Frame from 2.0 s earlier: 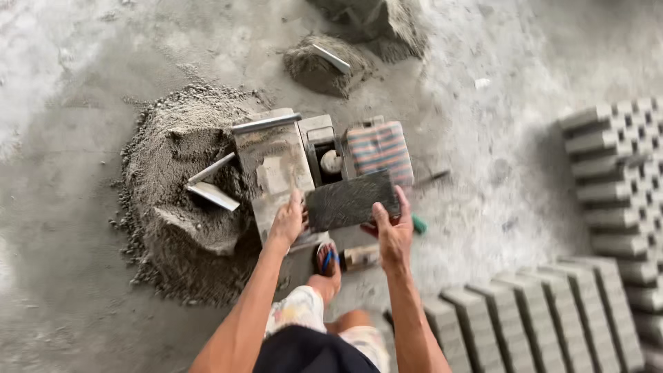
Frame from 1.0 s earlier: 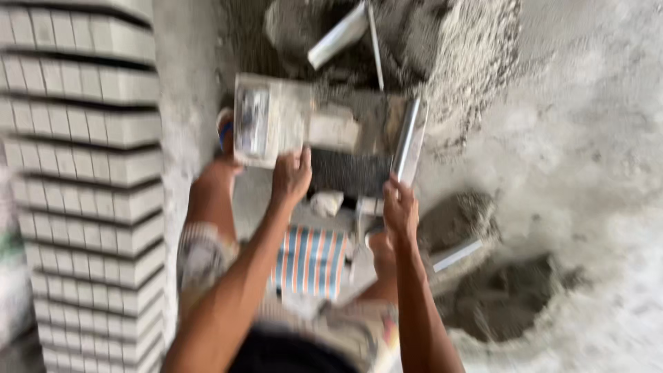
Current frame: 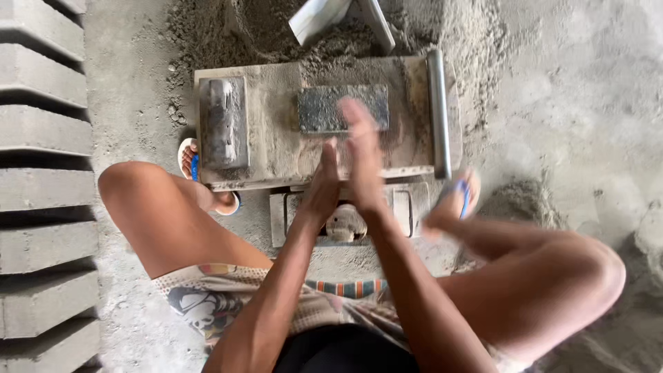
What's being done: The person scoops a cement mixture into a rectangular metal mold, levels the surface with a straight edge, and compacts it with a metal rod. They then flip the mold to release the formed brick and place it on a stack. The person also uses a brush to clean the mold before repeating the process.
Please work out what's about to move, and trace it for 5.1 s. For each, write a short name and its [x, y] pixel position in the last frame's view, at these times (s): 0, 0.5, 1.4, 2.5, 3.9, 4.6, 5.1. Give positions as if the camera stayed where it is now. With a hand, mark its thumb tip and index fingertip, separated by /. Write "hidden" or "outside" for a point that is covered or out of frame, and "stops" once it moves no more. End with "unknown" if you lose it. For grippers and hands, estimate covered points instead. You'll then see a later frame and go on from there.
rectangular metal mold with handles: [347, 216] [347, 216] [349, 126] [353, 97] stops
metal scraper blade: [316, 17] [316, 17] [316, 17] outside outside outside [346, 74]
metal scraper blade: [376, 23] [376, 23] [376, 23] outside outside outside [374, 126]
left hand: [331, 149]/[338, 142] [288, 206]/[274, 199] [243, 116]/[261, 131] outside outside [308, 2]/[308, 10] [314, 42]/[323, 52]
right hand: [358, 122]/[347, 99] [408, 212]/[397, 182] [450, 96]/[432, 113] outside outside/[383, 12] outside [400, 90]/[388, 97]

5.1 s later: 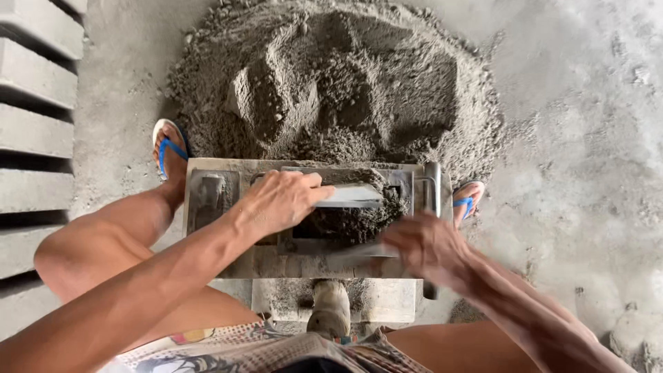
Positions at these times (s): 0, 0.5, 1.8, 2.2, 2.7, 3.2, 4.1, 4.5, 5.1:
metal scraper blade: [342, 195] [313, 66] [309, 178] [336, 171] [316, 149] [314, 186] [257, 147] [340, 84] [327, 101]
metal scraper blade: [365, 252] [334, 123] [388, 176] [378, 266] [381, 178] [387, 192] [442, 166] [384, 76] [395, 100]
left hand: [311, 199]/[320, 204] [301, 100]/[298, 90] [307, 230]/[300, 209] [312, 195]/[321, 176] [292, 190]/[298, 167] [314, 239]/[307, 216] [247, 167]/[237, 158] [332, 111]/[325, 99] [260, 186]/[260, 194]
right hand: [393, 249]/[381, 249] [353, 136]/[352, 137] [428, 208]/[408, 184] [410, 266]/[385, 254] [412, 183]/[396, 180] [395, 236]/[396, 222] [435, 183]/[437, 200] [385, 112]/[400, 102] [432, 205]/[436, 200]

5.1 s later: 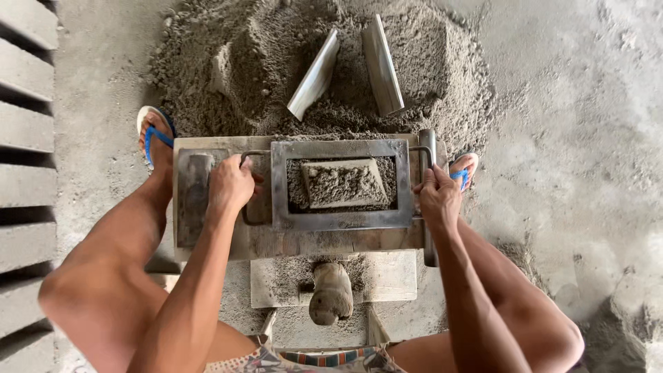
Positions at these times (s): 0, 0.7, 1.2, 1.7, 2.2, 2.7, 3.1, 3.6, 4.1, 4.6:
wooden press block with handle: [161, 280] [137, 309] [147, 289] [237, 174] [338, 185] [339, 183] [332, 184] [326, 180] [328, 181] [320, 188]
metal rod: [429, 197] [429, 197] [429, 197] [429, 197] [430, 199] [493, 182] [383, 245] [384, 230] [394, 222] [398, 223]
left hand: [249, 167]/[250, 176] [103, 284]/[95, 279] [143, 293]/[124, 291] [263, 173]/[244, 152] [390, 207]/[377, 172] [381, 208]/[375, 175] [311, 229]/[301, 159] [307, 224]/[301, 161] [307, 227]/[302, 162] [302, 233]/[294, 172]
right hand: [427, 176]/[431, 172] [72, 270]/[73, 255] [55, 280]/[38, 267] [422, 128]/[416, 118] [421, 180]/[434, 184] [509, 140]/[488, 154] [361, 198]/[358, 224] [363, 183]/[356, 213] [388, 187]/[375, 219] [397, 198]/[373, 214]

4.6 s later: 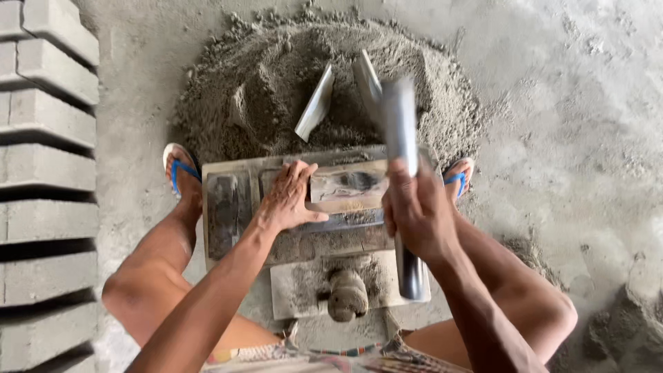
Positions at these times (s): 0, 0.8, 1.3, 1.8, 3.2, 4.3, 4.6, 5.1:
wooden press block with handle: [338, 188] [351, 183] [357, 180] [180, 178] hidden hidden hidden hidden
metal rod: [405, 192] [426, 241] [423, 174] [416, 189] stops
wide flat gray metal trowel: hidden hidden hidden hidden hidden outside [461, 356] [501, 368]
left hand: [326, 226]/[315, 175] [361, 211]/[343, 157] [380, 196]/[376, 168] [198, 197]/[173, 167] [338, 182]/[350, 157] [603, 364]/[585, 354] [576, 363]/[566, 349] outside/[600, 357]
right hand: [402, 167]/[385, 187] [421, 209]/[412, 235] [421, 181]/[411, 168] [202, 180]/[190, 151] [344, 208]/[361, 180] outside [457, 368]/outside [494, 372]/outside

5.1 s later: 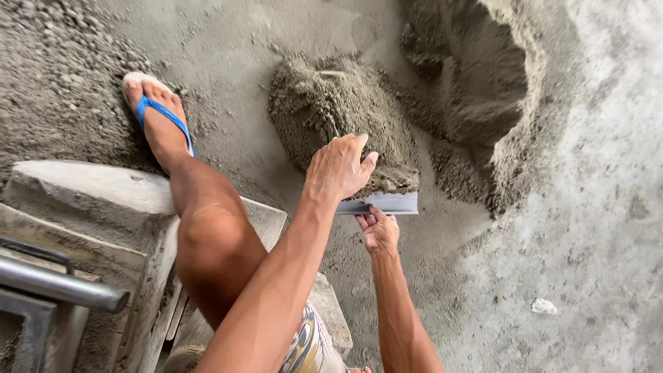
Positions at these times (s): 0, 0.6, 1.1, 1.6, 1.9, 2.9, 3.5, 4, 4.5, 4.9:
wide flat gray metal trowel: [375, 197] [131, 77] outside outside outside [179, 86] [359, 197] [367, 181] [37, 329] outside
left hand: [375, 158]/[366, 148] outside outside outside outside outside [378, 142]/[365, 130] [196, 148]/[208, 107] outside outside
right hand: [370, 211]/[381, 210] [166, 131]/[182, 116] outside outside outside [189, 102]/[212, 78] [367, 200]/[375, 192] [389, 185]/[392, 166] [38, 327]/[27, 301] outside

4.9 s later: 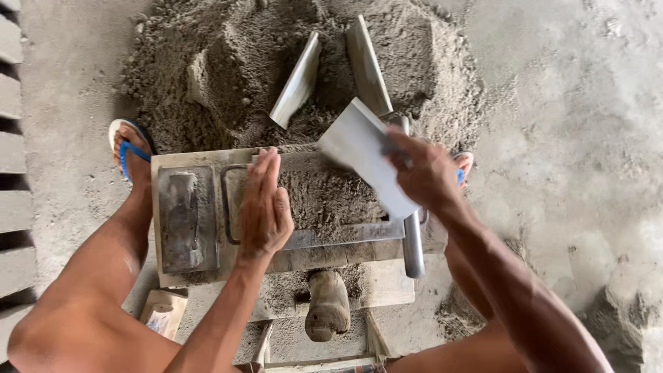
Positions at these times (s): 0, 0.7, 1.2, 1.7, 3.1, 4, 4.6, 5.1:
wide flat gray metal trowel: [370, 157] [398, 200] [382, 206] [411, 184] [366, 213] [552, 326] hidden hidden
left hand: [283, 194]/[280, 162] [195, 209]/[199, 166] [283, 201]/[279, 168] [283, 197]/[283, 165] [240, 212]/[247, 170] [561, 289]/[544, 285] [218, 210]/[213, 191] [200, 207]/[159, 216]
right hand: [391, 163]/[390, 145] [405, 209]/[415, 196] [386, 211]/[425, 180] [413, 187]/[433, 171] [369, 221]/[412, 189] [559, 336]/[573, 308] [315, 228]/[289, 210] [384, 223]/[385, 197]

